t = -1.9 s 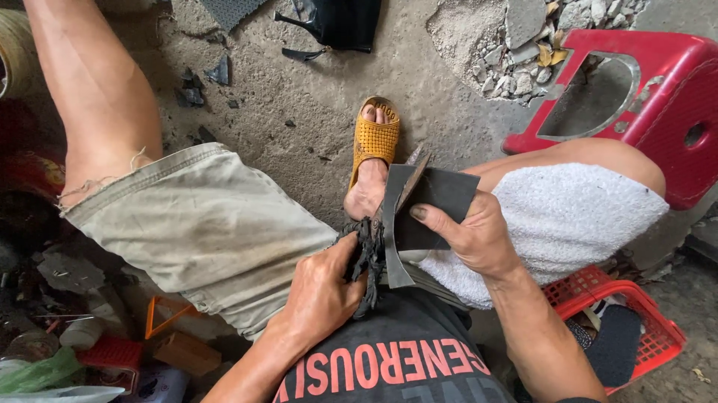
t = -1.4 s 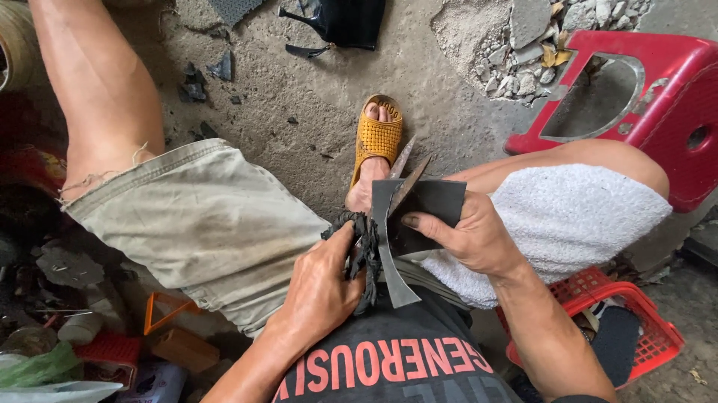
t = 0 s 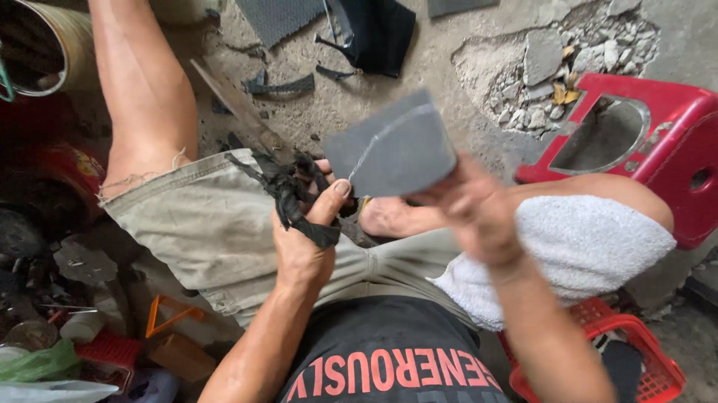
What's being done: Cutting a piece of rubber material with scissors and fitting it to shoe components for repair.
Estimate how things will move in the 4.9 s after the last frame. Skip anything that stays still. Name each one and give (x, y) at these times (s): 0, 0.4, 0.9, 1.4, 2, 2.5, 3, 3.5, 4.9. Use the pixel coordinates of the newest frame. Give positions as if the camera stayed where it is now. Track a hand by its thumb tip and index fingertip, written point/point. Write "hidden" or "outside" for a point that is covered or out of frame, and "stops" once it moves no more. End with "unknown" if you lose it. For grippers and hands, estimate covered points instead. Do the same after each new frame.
large scissors with black wrapped handles: (273, 162) (334, 187) (382, 214) (384, 214) (385, 217) (390, 216) (393, 220) (396, 223) (398, 217)
dark rubber sole piece: (393, 149) (463, 126) (458, 134) (451, 136) (454, 141) (450, 150) (445, 163) (455, 168) (443, 171)
left hand: (346, 183)/(332, 165) (355, 231)/(352, 194) (368, 272)/(366, 218) (369, 266)/(363, 212) (363, 267)/(365, 238) (370, 267)/(373, 228) (378, 265)/(383, 221) (375, 267)/(385, 231) (379, 259)/(374, 224)
right hand: (440, 209)/(429, 157) (450, 165)/(460, 149) (440, 178)/(453, 161) (436, 185)/(443, 160) (436, 183)/(439, 162) (438, 189)/(445, 185) (435, 200)/(459, 213) (431, 210)/(476, 241) (470, 181)/(508, 150)

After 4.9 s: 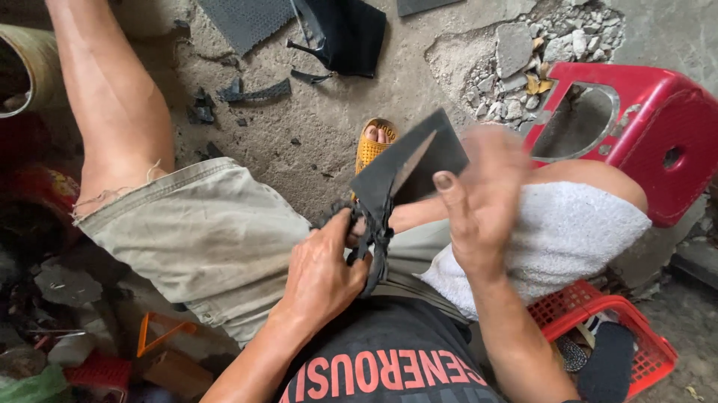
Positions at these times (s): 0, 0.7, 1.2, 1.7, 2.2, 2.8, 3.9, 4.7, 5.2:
large scissors with black wrapped handles: (379, 215) (362, 211) (372, 217) (374, 240) (372, 242) (373, 254) (367, 226) (298, 147) (292, 119)
dark rubber sole piece: (421, 166) (410, 145) (434, 150) (430, 169) (432, 172) (426, 183) (413, 198) (440, 146) (647, 192)
flared rubber offcut: hidden hidden (370, 177) (373, 188) (375, 189) (374, 199) (368, 223) (325, 132) (299, 77)
left hand: (364, 258)/(357, 223) (352, 245)/(345, 231) (364, 249)/(359, 212) (366, 260)/(369, 235) (364, 260)/(369, 234) (368, 260)/(366, 226) (347, 264)/(354, 220) (315, 167)/(309, 182) (308, 139)/(304, 136)
right hand: (443, 173)/(477, 140) (372, 201)/(375, 190) (456, 168)/(475, 126) (420, 180)/(426, 155) (425, 177)/(428, 153) (415, 171)/(419, 162) (398, 184)/(401, 172) (430, 141)/(438, 122) (674, 209)/(699, 201)

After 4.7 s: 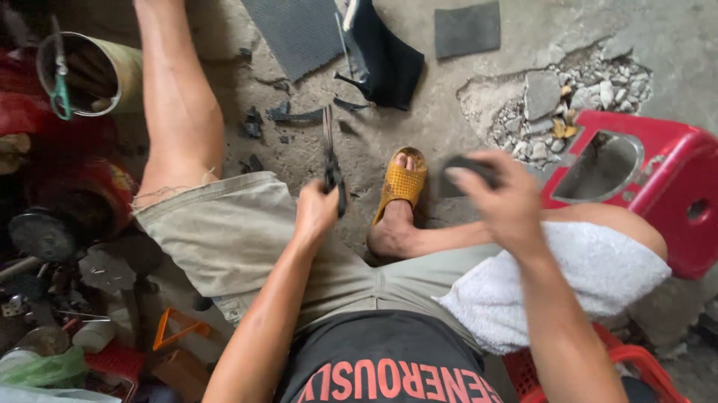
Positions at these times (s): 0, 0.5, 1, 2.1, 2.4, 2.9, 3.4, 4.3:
large scissors with black wrapped handles: (332, 166) (328, 140) (329, 152) stops
dark rubber sole piece: (466, 176) (663, 236) (633, 220) (453, 193) (470, 233) (485, 288) (446, 284) (452, 316)
black high-heeled ankle boot: (381, 62) (381, 62) (378, 59) (371, 278) (397, 306) (428, 302) (395, 308) (396, 325)
flared rubber offcut: (358, 154) (340, 104) stops
left hand: (346, 185)/(339, 199) (342, 159)/(338, 157) (368, 36)/(323, 16) (381, 229)/(379, 180) (388, 248)/(388, 208) (454, 330)/(441, 237) (398, 321)/(417, 260) (395, 317)/(423, 264)
right hand: (457, 170)/(466, 154) (689, 254)/(715, 249) (664, 230)/(679, 236) (468, 230)/(473, 207) (471, 259)/(479, 240) (451, 340)/(476, 302) (439, 335)/(469, 293) (436, 391)/(459, 374)

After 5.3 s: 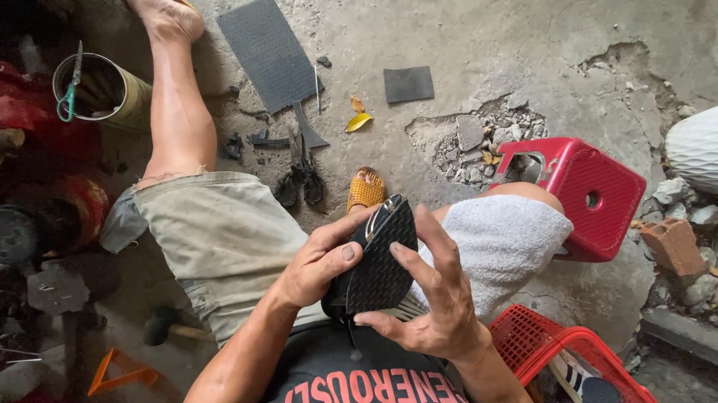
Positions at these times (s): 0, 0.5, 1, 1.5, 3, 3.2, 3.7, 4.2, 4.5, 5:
dark rubber sole piece: (384, 263) (389, 264) (394, 256) (394, 223) (383, 294) (383, 293) (389, 229) (382, 221) (386, 223) (389, 245)
black high-heeled ankle boot: (357, 269) (360, 265) (364, 267) (363, 244) (366, 267) (365, 269) (355, 253) (350, 249) (349, 251) (361, 247)
left hand: (355, 249)/(391, 210) (367, 251)/(398, 212) (374, 232)/(393, 202) (367, 187)/(398, 177) (362, 286)/(394, 237) (362, 281)/(396, 237) (362, 190)/(393, 202) (362, 191)/(385, 196) (364, 198)/(392, 186) (376, 254)/(386, 207)
right hand: (360, 314)/(397, 250) (361, 312)/(411, 254) (366, 304)/(415, 235) (376, 272)/(404, 193) (350, 333)/(402, 294) (350, 333)/(401, 293) (373, 278)/(401, 201) (367, 267)/(391, 193) (370, 275)/(396, 196) (353, 295)/(402, 232)

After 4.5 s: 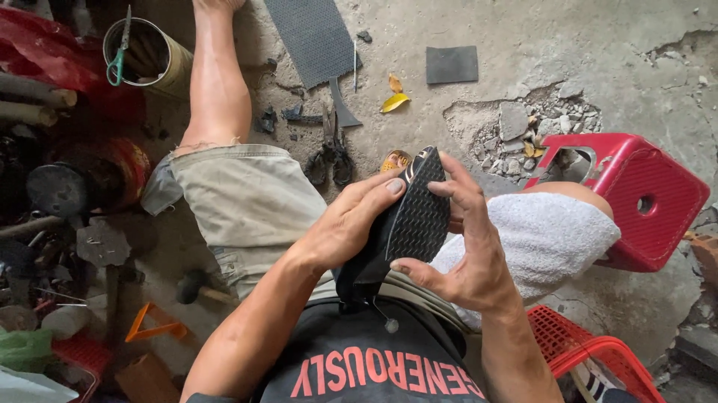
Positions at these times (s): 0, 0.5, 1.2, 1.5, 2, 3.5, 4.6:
dark rubber sole piece: (420, 213) (423, 236) (299, 196) (336, 216) (371, 217) (411, 218) (269, 200)
black high-heeled ankle boot: (379, 237) (393, 235) (353, 226) (355, 202) (352, 221) (361, 208) (324, 193)
left hand: (400, 184)/(429, 174) (409, 244)/(421, 196) (287, 189)/(318, 154) (328, 217)/(330, 184) (373, 231)/(374, 196) (385, 248)/(382, 168) (249, 187)/(269, 177)
right hand: (398, 263)/(433, 185) (379, 282)/(439, 224) (351, 274)/(365, 215) (367, 257)/(392, 201) (365, 259)/(377, 206) (387, 254)/(421, 201) (349, 263)/(362, 221)

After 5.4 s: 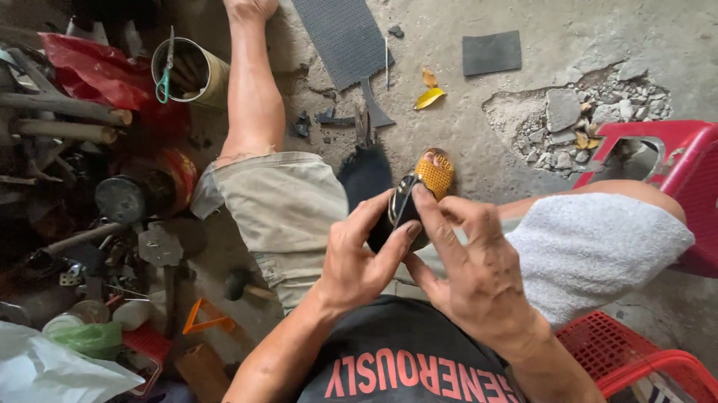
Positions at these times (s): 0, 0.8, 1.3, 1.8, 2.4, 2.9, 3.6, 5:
dark rubber sole piece: (408, 210) (432, 177) (449, 151) (495, 187) (513, 200) (528, 211) (534, 215) (679, 256)
black high-heeled ankle boot: (376, 201) (408, 212) (391, 161) (422, 192) (489, 201) (530, 323) (499, 295) (650, 371)
left hand: (411, 227)/(401, 191) (406, 176)/(424, 166) (442, 185)/(424, 129) (503, 244)/(481, 172) (570, 339)/(580, 239) (483, 250)/(499, 243) (523, 279)/(494, 213) (599, 271)/(635, 261)
right hand: (409, 245)/(421, 192) (431, 193)/(426, 136) (455, 189)/(464, 124) (465, 225)/(513, 171) (527, 201)/(579, 168) (540, 235)/(562, 195) (540, 238)/(577, 221) (701, 283)/outside

